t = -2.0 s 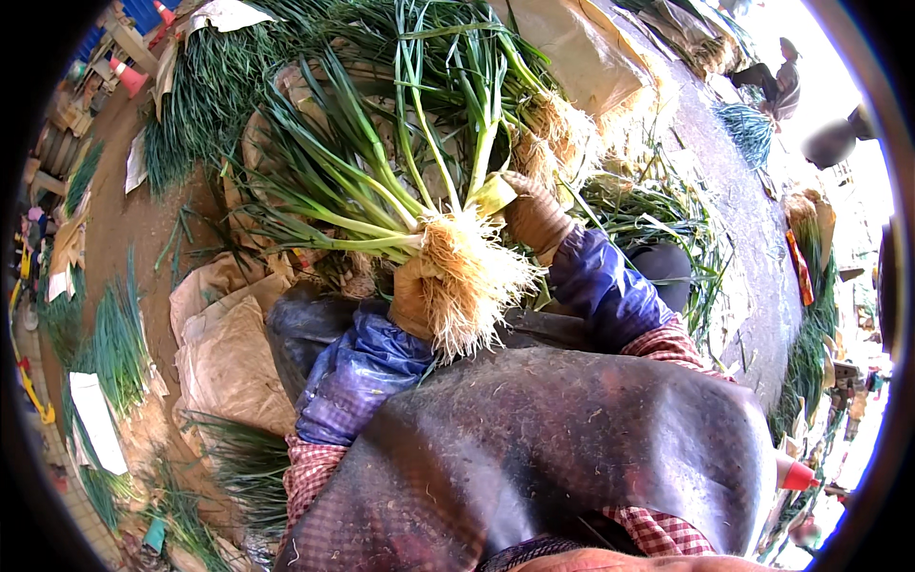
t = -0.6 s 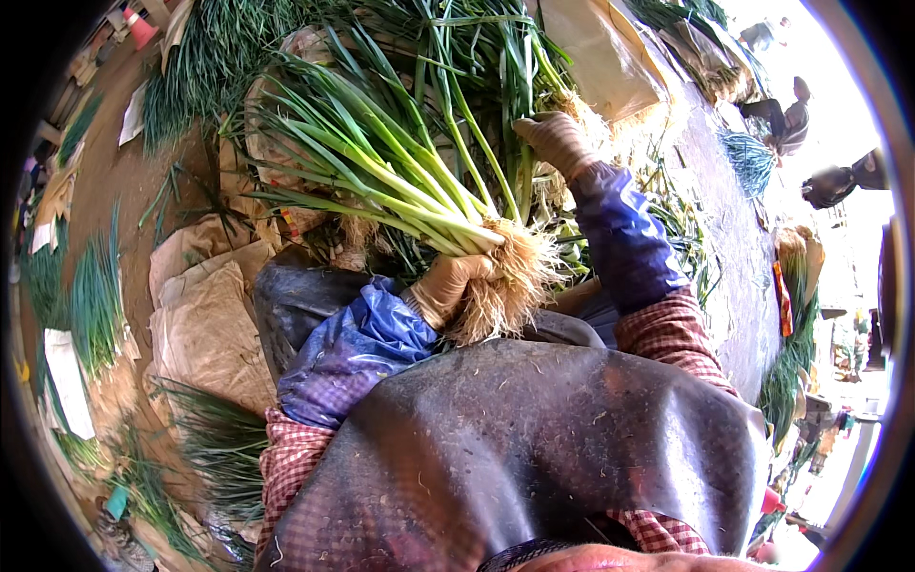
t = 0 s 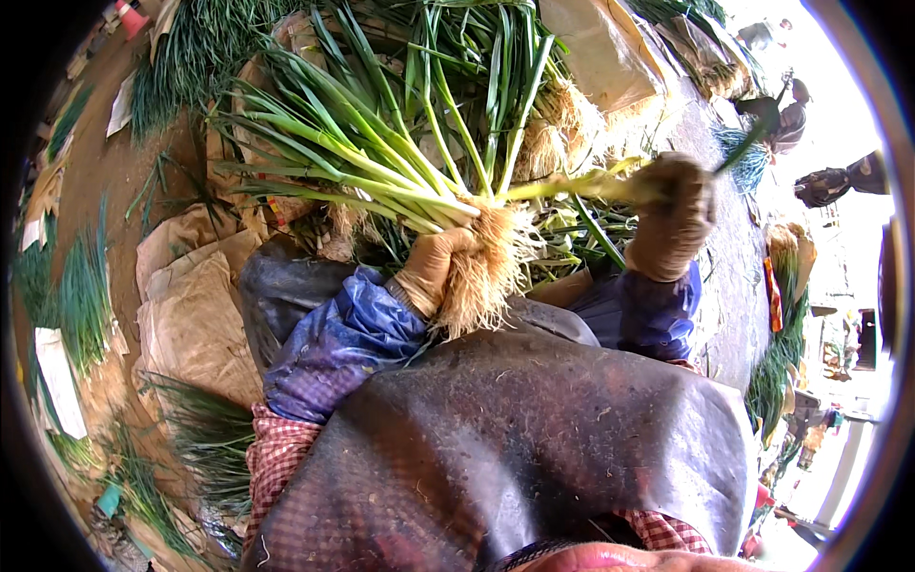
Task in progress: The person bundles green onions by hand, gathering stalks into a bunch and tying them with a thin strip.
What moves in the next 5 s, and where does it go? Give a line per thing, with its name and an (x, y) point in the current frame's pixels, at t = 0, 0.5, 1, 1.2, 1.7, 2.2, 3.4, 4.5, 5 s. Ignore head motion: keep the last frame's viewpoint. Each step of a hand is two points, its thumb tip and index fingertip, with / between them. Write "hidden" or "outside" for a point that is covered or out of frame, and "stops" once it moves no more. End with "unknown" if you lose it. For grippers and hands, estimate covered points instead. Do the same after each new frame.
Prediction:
bunch of green onions: (415, 179) (418, 177) (419, 175) (421, 178) (411, 172) (417, 167) (426, 179) (434, 178) (439, 182)
left hand: (473, 238)/(485, 211) (476, 240)/(482, 214) (480, 234)/(486, 208) (480, 233)/(492, 208) (444, 240)/(474, 220) (450, 241)/(480, 227) (463, 247)/(481, 225) stops
right hand: (696, 174)/(667, 155) (511, 157)/(512, 166) (521, 219)/(527, 214) (559, 202)/(548, 211) (506, 178)/(487, 177) (539, 128)/(507, 117) (531, 176)/(519, 179) (538, 263)/(540, 248) (514, 213)/(509, 198)

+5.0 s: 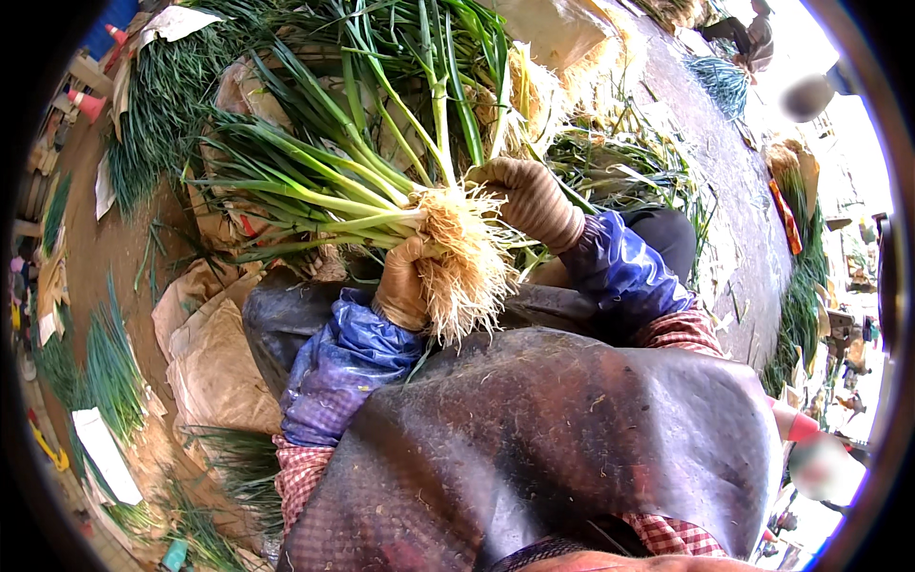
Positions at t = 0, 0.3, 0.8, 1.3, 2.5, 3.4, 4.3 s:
bunch of green onions: (393, 189) (394, 190) (374, 188) (381, 188) (381, 193) (389, 195) (392, 202)
left hand: (431, 246)/(449, 218) (432, 252)/(455, 220) (389, 227)/(430, 209) (393, 227)/(446, 199) (389, 223)/(430, 203) (455, 265)/(473, 234) (462, 276)/(474, 226)
right hand: (477, 198)/(468, 184) (470, 201)/(467, 198) (526, 260)/(516, 244) (453, 189)/(437, 187) (446, 220)/(437, 219) (454, 160)/(450, 148) (440, 106)/(446, 122)

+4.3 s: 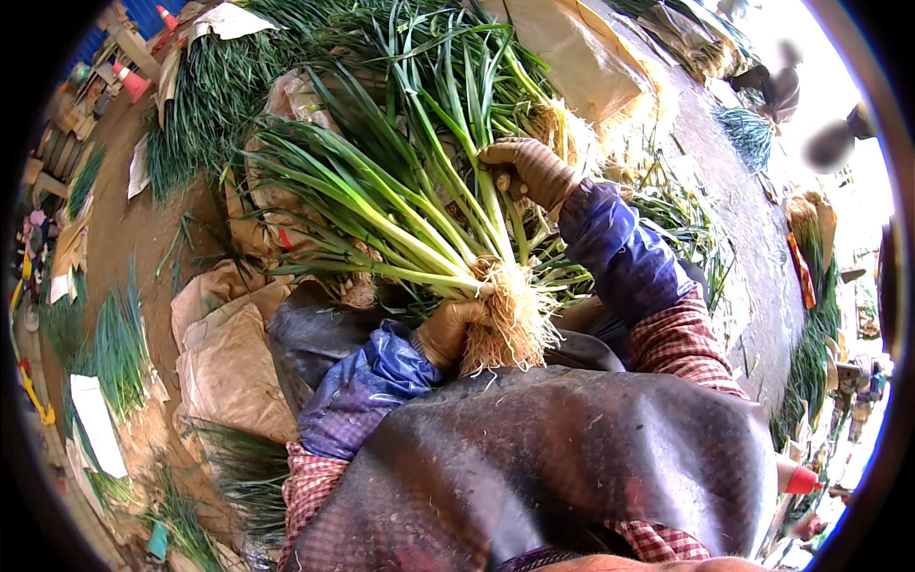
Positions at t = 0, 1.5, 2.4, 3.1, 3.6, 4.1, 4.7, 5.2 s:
bunch of green onions: (432, 236) (426, 219) (433, 220) (418, 219) (424, 218) (433, 190) (402, 248) (369, 230)
left hand: (490, 314)/(505, 268) (473, 275)/(485, 251) (495, 286)/(501, 264) (481, 292)/(504, 261) (498, 272)/(510, 251) (493, 238)/(498, 220) (374, 223)/(437, 210) (381, 211)/(399, 197)
right hand: (486, 150)/(489, 166) (622, 212)/(606, 206) (569, 248)/(559, 257) (495, 238)/(489, 226) (489, 264)/(495, 209) (545, 226)/(523, 199) (514, 310)/(480, 293) (534, 322)/(524, 242)

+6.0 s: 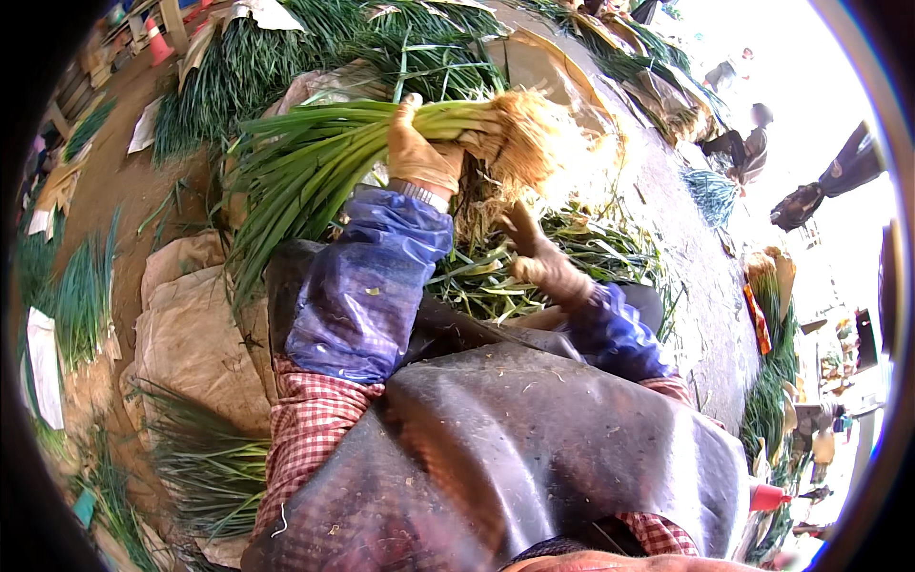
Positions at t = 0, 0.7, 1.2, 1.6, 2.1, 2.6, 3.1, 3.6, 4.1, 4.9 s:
bunch of green onions: (393, 136) (393, 171) (390, 181) (399, 175) (392, 177) (355, 188) (262, 183) (339, 195) (380, 147) (319, 279)
left hand: (415, 96)/(438, 99) (431, 153)/(437, 159) (434, 157)/(442, 165) (427, 145)/(445, 152) (406, 148)/(423, 156) (343, 152)/(364, 161) (244, 260)/(299, 216) (293, 295)/(345, 243) (364, 273)/(384, 227) (342, 387)/(362, 340)
right hand: (518, 264)/(513, 198) (500, 227)/(495, 222) (507, 255)/(508, 253) (493, 299)/(481, 250) (617, 221)/(587, 201) (528, 319)/(516, 307) (484, 216)/(495, 143) (588, 155)/(560, 154) (384, 167)/(353, 179) (288, 307)/(262, 252)

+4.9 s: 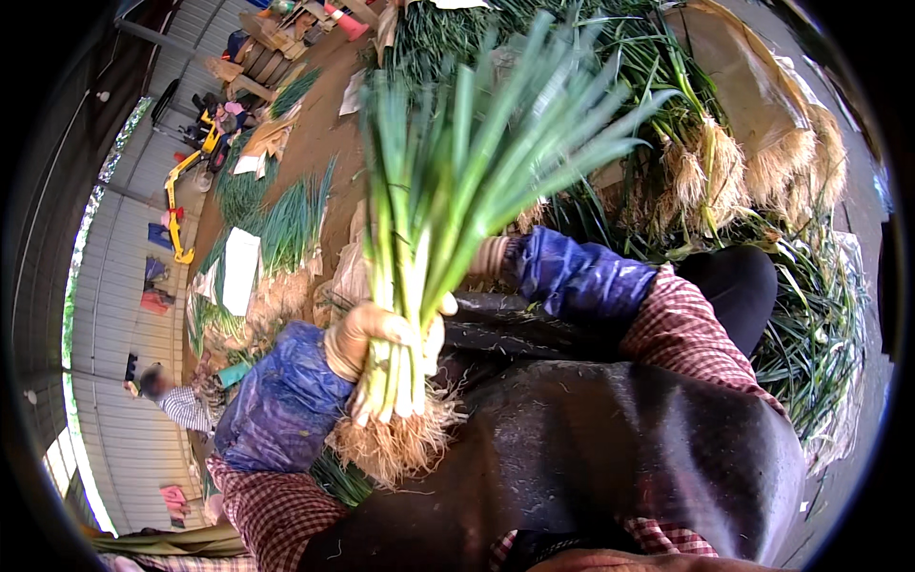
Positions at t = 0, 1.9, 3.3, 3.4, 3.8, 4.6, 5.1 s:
bunch of green onions: (417, 257) (424, 315) (391, 322) (388, 330) (372, 335) (356, 339) (301, 331)
left hand: (403, 335)/(450, 308) (360, 401)/(370, 373) (298, 362)/(301, 344) (294, 366)/(296, 349) (276, 359)/(278, 338) (266, 354)/(268, 332) (228, 339)/(225, 315)
right hand: (433, 267)/(423, 220) (719, 214)/(719, 211) (523, 261)/(504, 260) (562, 258)/(552, 256) (730, 199)/(731, 195) (602, 257)/(612, 254) (570, 244)/(572, 239)

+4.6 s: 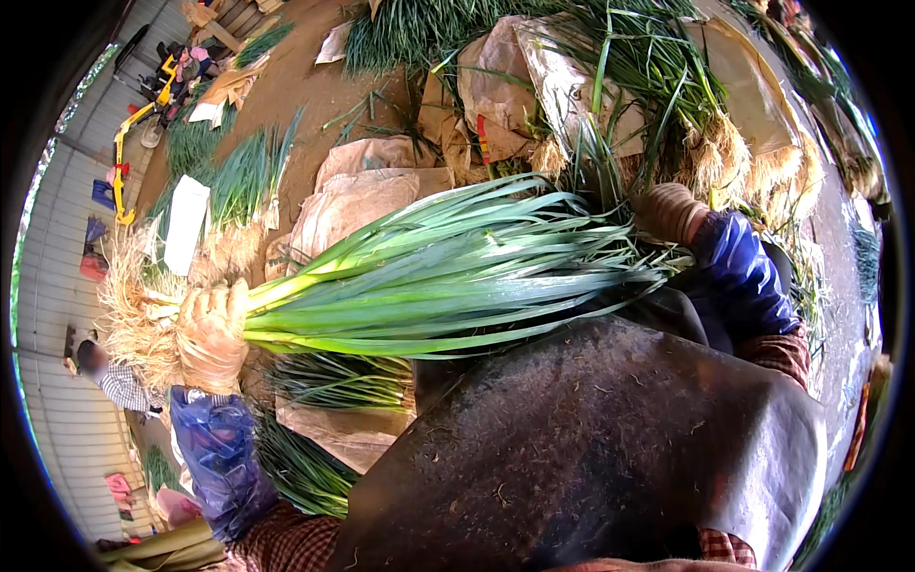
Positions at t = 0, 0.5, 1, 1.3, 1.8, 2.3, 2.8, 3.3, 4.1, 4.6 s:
bunch of green onions: (357, 289) (287, 275) (286, 355) (351, 365) (344, 369) (354, 375) (354, 375) hidden hidden hidden
left hand: (235, 310)/(241, 278) (182, 288)/(184, 250) (300, 354)/(306, 351) (386, 357)/(388, 356) (373, 367)/(359, 365) (360, 387)/(357, 383) (375, 368)/(372, 368) (412, 355)/(413, 343) (483, 248)/(477, 231) (455, 175)/(441, 145)
right hand: (632, 216)/(638, 214) (585, 204)/(585, 200) (673, 225)/(670, 222) (667, 235)/(669, 237) (665, 241)/(668, 239) (669, 241)/(667, 241) (665, 238)/(666, 237) (655, 242)/(657, 240) (617, 241)/(620, 244) (618, 240)/(621, 244)

